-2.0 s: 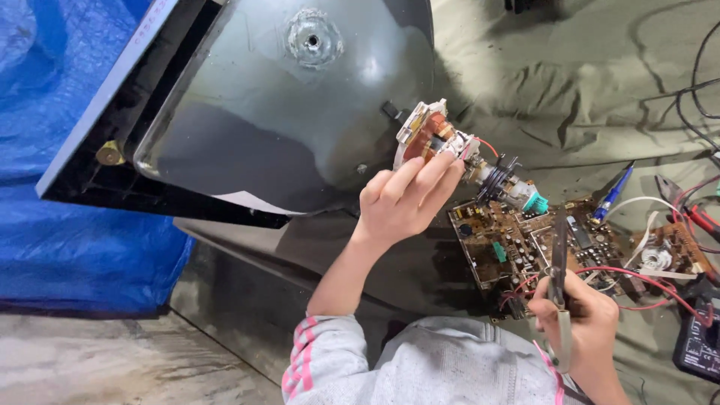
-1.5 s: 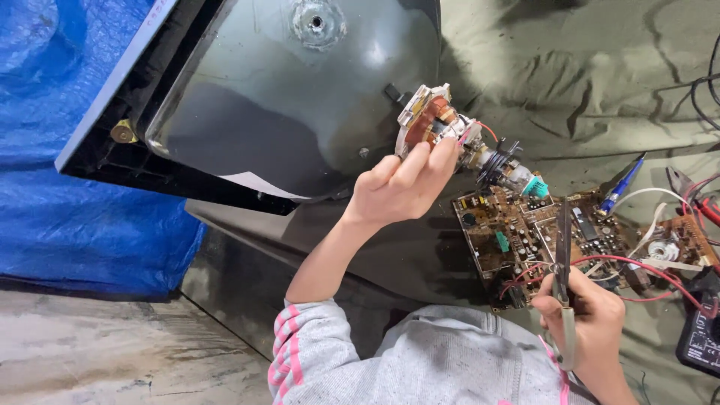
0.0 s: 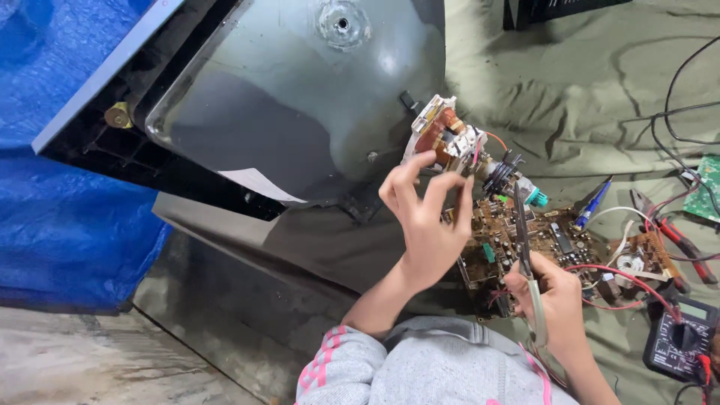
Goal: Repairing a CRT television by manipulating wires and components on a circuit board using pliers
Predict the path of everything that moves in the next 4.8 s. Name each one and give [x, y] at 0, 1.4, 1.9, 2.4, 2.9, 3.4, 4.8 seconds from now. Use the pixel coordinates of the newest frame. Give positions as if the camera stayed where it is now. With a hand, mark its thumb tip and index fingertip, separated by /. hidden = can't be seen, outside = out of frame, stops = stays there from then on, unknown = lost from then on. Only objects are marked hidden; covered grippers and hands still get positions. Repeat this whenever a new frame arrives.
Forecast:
grey-handled scissors: [526, 264] [511, 248] [507, 246] [497, 245] [499, 249] [499, 252] [534, 222]
short yellow wire: hidden hidden hidden [430, 162] [434, 163] [431, 162] [454, 152]
left hand: [467, 177]/[463, 184] [459, 170]/[441, 178] [410, 183]/[393, 187] [428, 172]/[408, 179] [430, 174]/[415, 179] [425, 179]/[402, 185] [455, 166]/[422, 163]
right hand: [506, 274]/[515, 284] [492, 257]/[502, 267] [491, 260]/[496, 271] [482, 259]/[487, 273] [483, 263]/[487, 274] [483, 265]/[489, 280] [509, 256]/[500, 254]

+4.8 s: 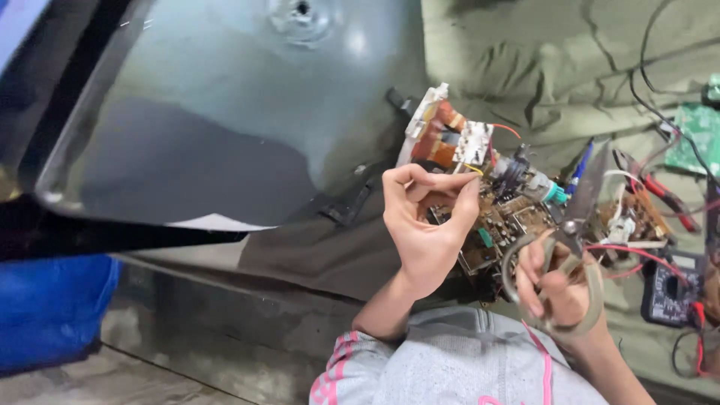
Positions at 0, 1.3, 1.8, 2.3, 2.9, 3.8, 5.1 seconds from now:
grey-handled scissors: [568, 234] [510, 250] [503, 252] [495, 252] [493, 249] [492, 236] [527, 253]
short yellow wire: [474, 169] [442, 164] [443, 163] [443, 164] [450, 167] [458, 172] [460, 177]
left hand: [476, 186]/[433, 187] [447, 181]/[413, 179] [447, 180]/[413, 178] [443, 181]/[407, 181] [444, 178]/[407, 183] [452, 184]/[411, 189] [453, 192]/[415, 196]
right hand: [547, 279]/[530, 272] [490, 247]/[530, 265] [485, 259]/[484, 267] [481, 275]/[491, 278] [487, 283]/[489, 268] [453, 262]/[516, 248] [488, 257]/[527, 252]

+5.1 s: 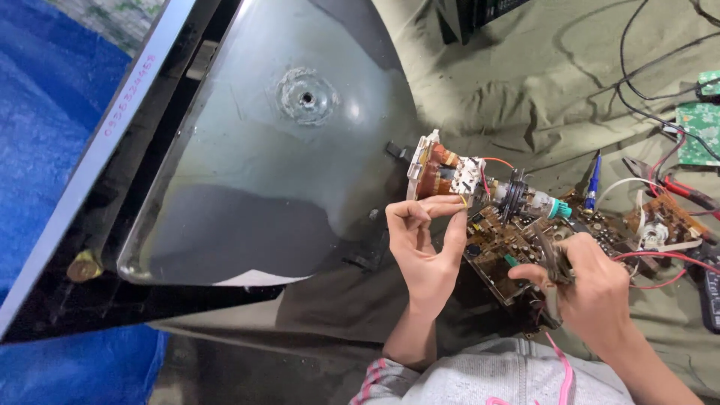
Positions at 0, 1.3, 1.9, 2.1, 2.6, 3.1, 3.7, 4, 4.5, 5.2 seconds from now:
grey-handled scissors: [551, 264] [531, 286] [533, 291] [534, 290] [541, 293] [543, 292] [530, 296] [531, 296] [536, 293] [537, 290]
left hand: [461, 214]/[427, 222] [461, 228]/[431, 231] [458, 233]/[437, 239] [461, 222]/[443, 229] [459, 224]/[454, 236] [459, 243]/[445, 252] [452, 228]/[418, 215] [458, 229]/[425, 227] [462, 230]/[452, 248] [451, 230]/[431, 222]
right hand: [514, 273]/[552, 264] [516, 312]/[562, 299] [514, 315]/[563, 298] [517, 314]/[564, 299] [521, 317]/[565, 302] [526, 315]/[560, 307] [513, 319]/[548, 306] [515, 318]/[557, 306] [520, 316]/[561, 301] [520, 317]/[562, 296]

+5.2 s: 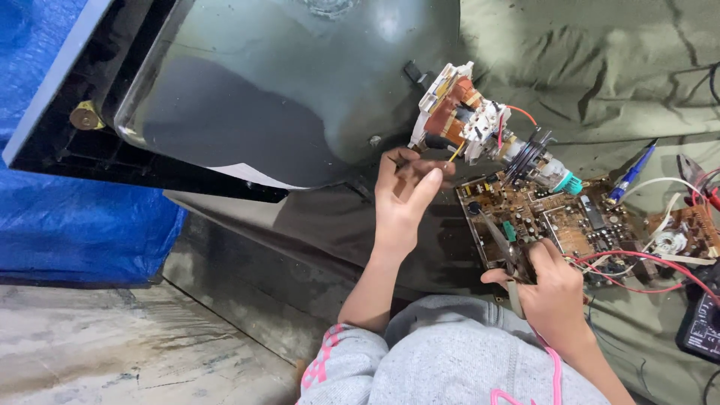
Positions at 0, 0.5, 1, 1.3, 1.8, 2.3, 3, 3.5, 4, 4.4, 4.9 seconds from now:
grey-handled scissors: [510, 258] [508, 258] [512, 260] [513, 261] [510, 261] [500, 261] [499, 258] [504, 261] [516, 265] [504, 264] [495, 266]
left hand: [436, 174]/[421, 162] [435, 173]/[413, 163] [440, 171]/[411, 165] [445, 175]/[419, 177] [440, 197]/[409, 224] [431, 161]/[442, 163] [444, 171]/[434, 163] [448, 178]/[417, 186] [447, 169]/[443, 205] [430, 184]/[401, 173] [430, 169]/[444, 158]
right hand: [484, 277]/[532, 270] [483, 278]/[530, 269] [488, 279]/[534, 275] [490, 280]/[531, 276] [485, 280]/[536, 276] [478, 279]/[525, 277] [475, 277]/[519, 274] [480, 278]/[523, 273] [490, 285]/[535, 274] [481, 284]/[526, 275] [471, 285]/[513, 275]

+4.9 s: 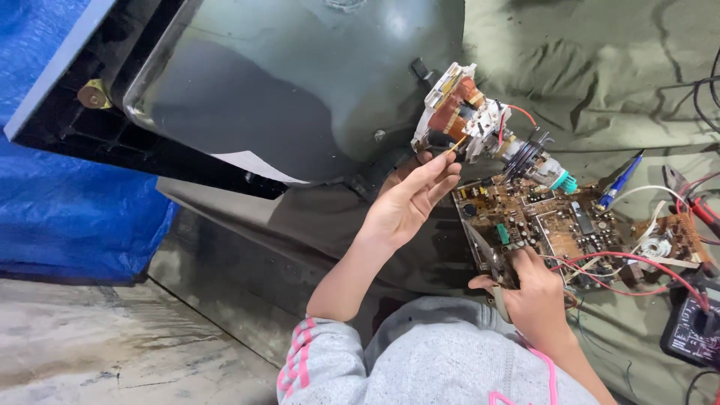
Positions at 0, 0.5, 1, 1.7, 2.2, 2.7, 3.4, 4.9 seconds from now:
grey-handled scissors: [494, 264] [493, 265] [509, 267] [519, 271] [501, 272] [488, 273] [487, 271] [508, 282]
short yellow wire: [458, 144] [459, 151] [470, 153] [469, 153] [457, 151] [451, 151] stops
left hand: [437, 164]/[451, 155] [448, 170]/[422, 172] [458, 173]/[422, 184] [468, 200]/[460, 207] [431, 172]/[453, 177] [432, 168]/[461, 169] [437, 165]/[467, 166] [484, 175]/[500, 163]
right hand: [471, 283]/[511, 274] [472, 281]/[507, 273] [484, 287]/[530, 279] [493, 289]/[539, 284] [480, 292]/[525, 287] [467, 292]/[507, 279] [465, 291]/[507, 283] [484, 301]/[529, 294]

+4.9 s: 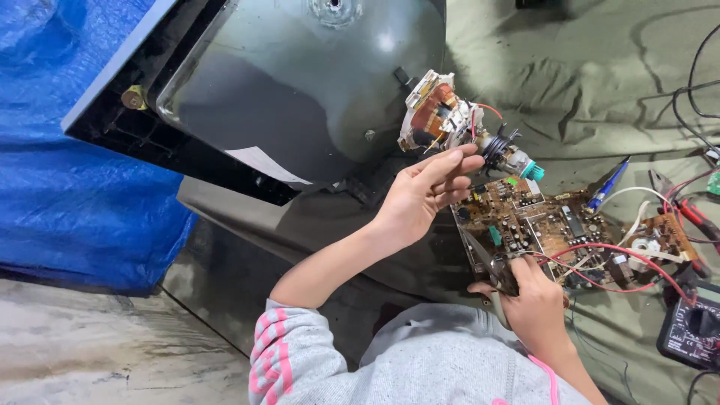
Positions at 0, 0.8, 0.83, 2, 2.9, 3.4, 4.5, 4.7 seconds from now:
grey-handled scissors: [493, 269] [491, 268] [491, 268] [498, 267] [606, 176] [522, 91] [486, 93] [485, 94]
short orange wire: [493, 109] [493, 109] [493, 109] [493, 109] [493, 109] [487, 111] [475, 115] [474, 116]
left hand: [455, 156]/[473, 149] [461, 147]/[474, 142] [461, 146]/[474, 143] [465, 136]/[456, 151] [471, 151]/[465, 142] [463, 146]/[460, 143] [447, 148]/[445, 145] [449, 148]/[449, 144]
right hand: [471, 287]/[513, 280] [470, 288]/[512, 279] [470, 288]/[512, 279] [478, 283]/[514, 277] [553, 178]/[563, 185] [483, 114]/[503, 117] [457, 126]/[481, 122] [459, 128]/[480, 123]

